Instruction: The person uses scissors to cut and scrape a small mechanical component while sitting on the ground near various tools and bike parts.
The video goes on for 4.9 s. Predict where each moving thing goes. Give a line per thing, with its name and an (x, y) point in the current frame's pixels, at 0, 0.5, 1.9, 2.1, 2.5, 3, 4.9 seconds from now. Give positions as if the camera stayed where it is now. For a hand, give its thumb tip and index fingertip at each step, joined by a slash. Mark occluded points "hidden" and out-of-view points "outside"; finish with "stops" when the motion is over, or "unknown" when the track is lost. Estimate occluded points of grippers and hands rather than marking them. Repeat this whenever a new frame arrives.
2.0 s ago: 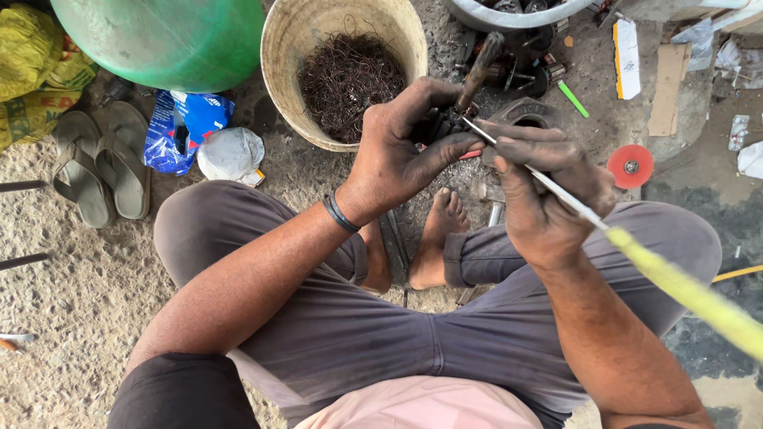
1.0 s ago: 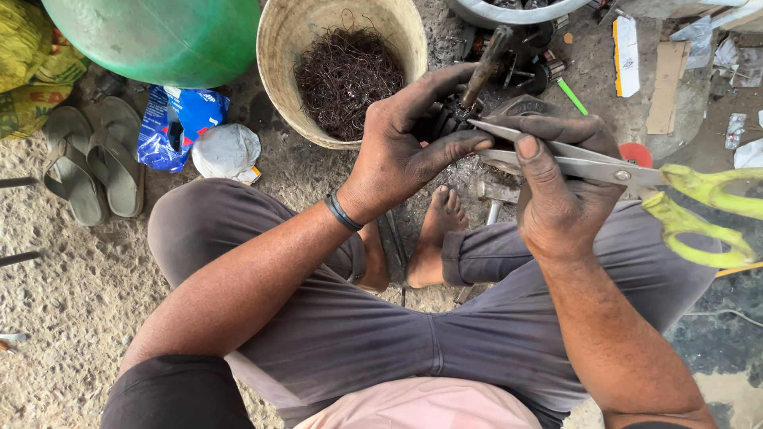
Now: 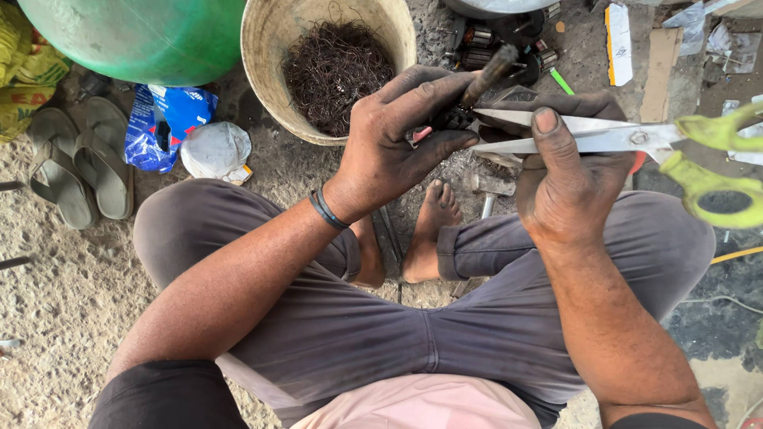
dark motor armature with metal shaft: (457, 112) (463, 115) (464, 109) (447, 93) (438, 85) (431, 112) (386, 38)
scissors with yellow-green handles: (640, 137) (637, 126) (617, 104) (607, 92) (503, 108) (582, 93) hidden
left hand: (476, 146)/(475, 74) (475, 148)/(480, 83) (462, 111)/(467, 79) (450, 94)/(452, 65) (429, 73)/(439, 55) (434, 84)/(455, 56) (395, 67)/(386, 25)
right hand: (545, 119)/(558, 118) (541, 121)/(554, 118) (577, 94)/(541, 134) (568, 100)/(533, 127) (461, 144)/(475, 154) (530, 106)/(537, 118) outside

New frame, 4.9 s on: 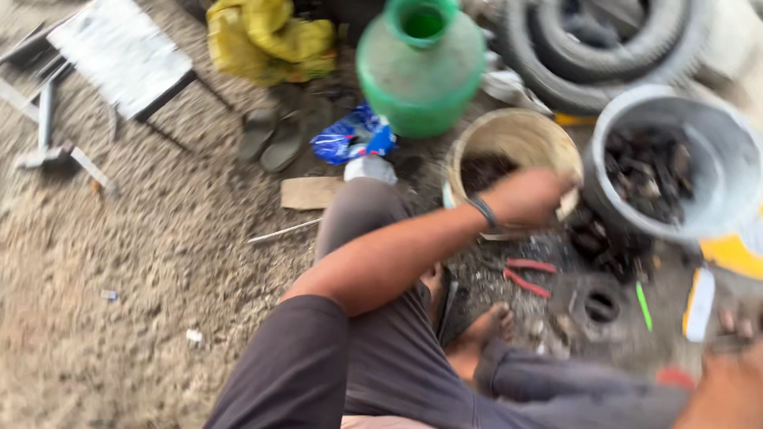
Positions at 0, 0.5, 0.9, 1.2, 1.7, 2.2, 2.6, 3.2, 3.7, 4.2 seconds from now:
dark motor armature with metal shaft: (560, 197) (552, 113) (541, 121) (541, 132) (596, 234) (588, 251) (558, 195) (575, 258) (593, 208) (600, 260)
scissors with yellow-green handles: hidden outside outside (697, 287) (536, 309) stops
left hand: (555, 215)/(566, 190) (567, 81)/(566, 88) (567, 122)/(563, 111) (556, 144)/(555, 133) (600, 250)/(601, 233) (582, 263)/(584, 249) (573, 188)/(576, 183) (571, 273)/(585, 255) (601, 201)/(606, 189) (588, 279)/(609, 262)
right hand: outside outside outside (662, 292)/(668, 296) (590, 278)/(596, 262) (651, 276)/(642, 277) (598, 281)/(598, 280) (629, 273)/(627, 269) (597, 279)/(606, 269) (632, 277)/(631, 275)

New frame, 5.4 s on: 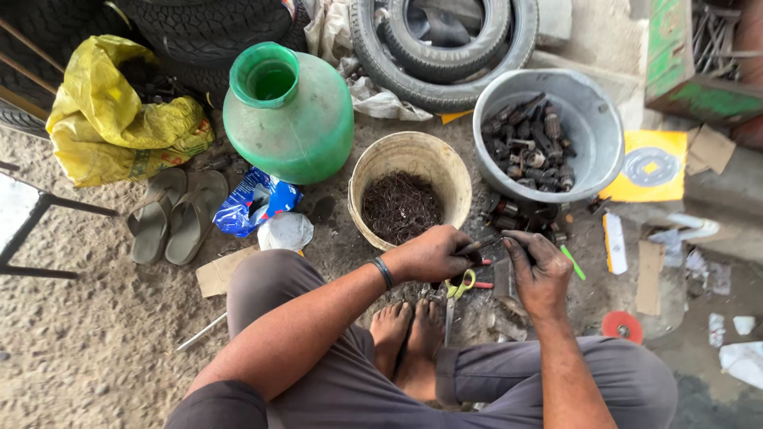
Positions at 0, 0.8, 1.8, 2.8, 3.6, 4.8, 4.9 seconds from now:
dark motor armature with metal shaft: (463, 250) (450, 223) (462, 239) (440, 216) (473, 231) (485, 230) (476, 220)
left hand: (473, 265)/(477, 264) (452, 229)/(448, 228) (477, 244)/(483, 245) (462, 216)/(463, 221) (462, 243)/(499, 197) (483, 253)/(495, 211) (472, 242)/(487, 203)
right hand: (512, 246)/(509, 239) (480, 256)/(478, 246) (475, 248)/(473, 247) (499, 246)/(503, 247) (473, 259)/(472, 251) (503, 252)/(504, 250) (504, 247)/(504, 248)

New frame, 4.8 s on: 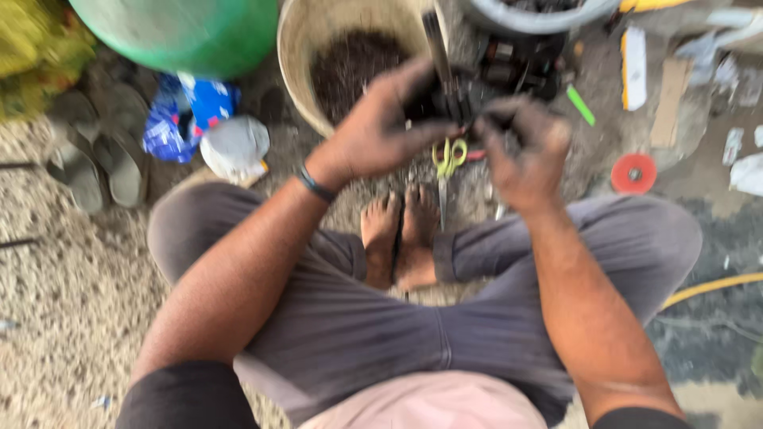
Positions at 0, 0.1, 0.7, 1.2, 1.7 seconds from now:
dark motor armature with metal shaft: (452, 95) (437, 82) (430, 99) (445, 101) (430, 93)
left hand: (451, 130)/(463, 62) (435, 117)/(450, 50) (445, 141)/(467, 57) (463, 145)/(477, 61) (459, 135)/(446, 71)
right hand: (480, 119)/(482, 115) (483, 109)/(483, 110) (479, 97)/(482, 95) (440, 177)/(459, 170) (437, 181)/(463, 169)

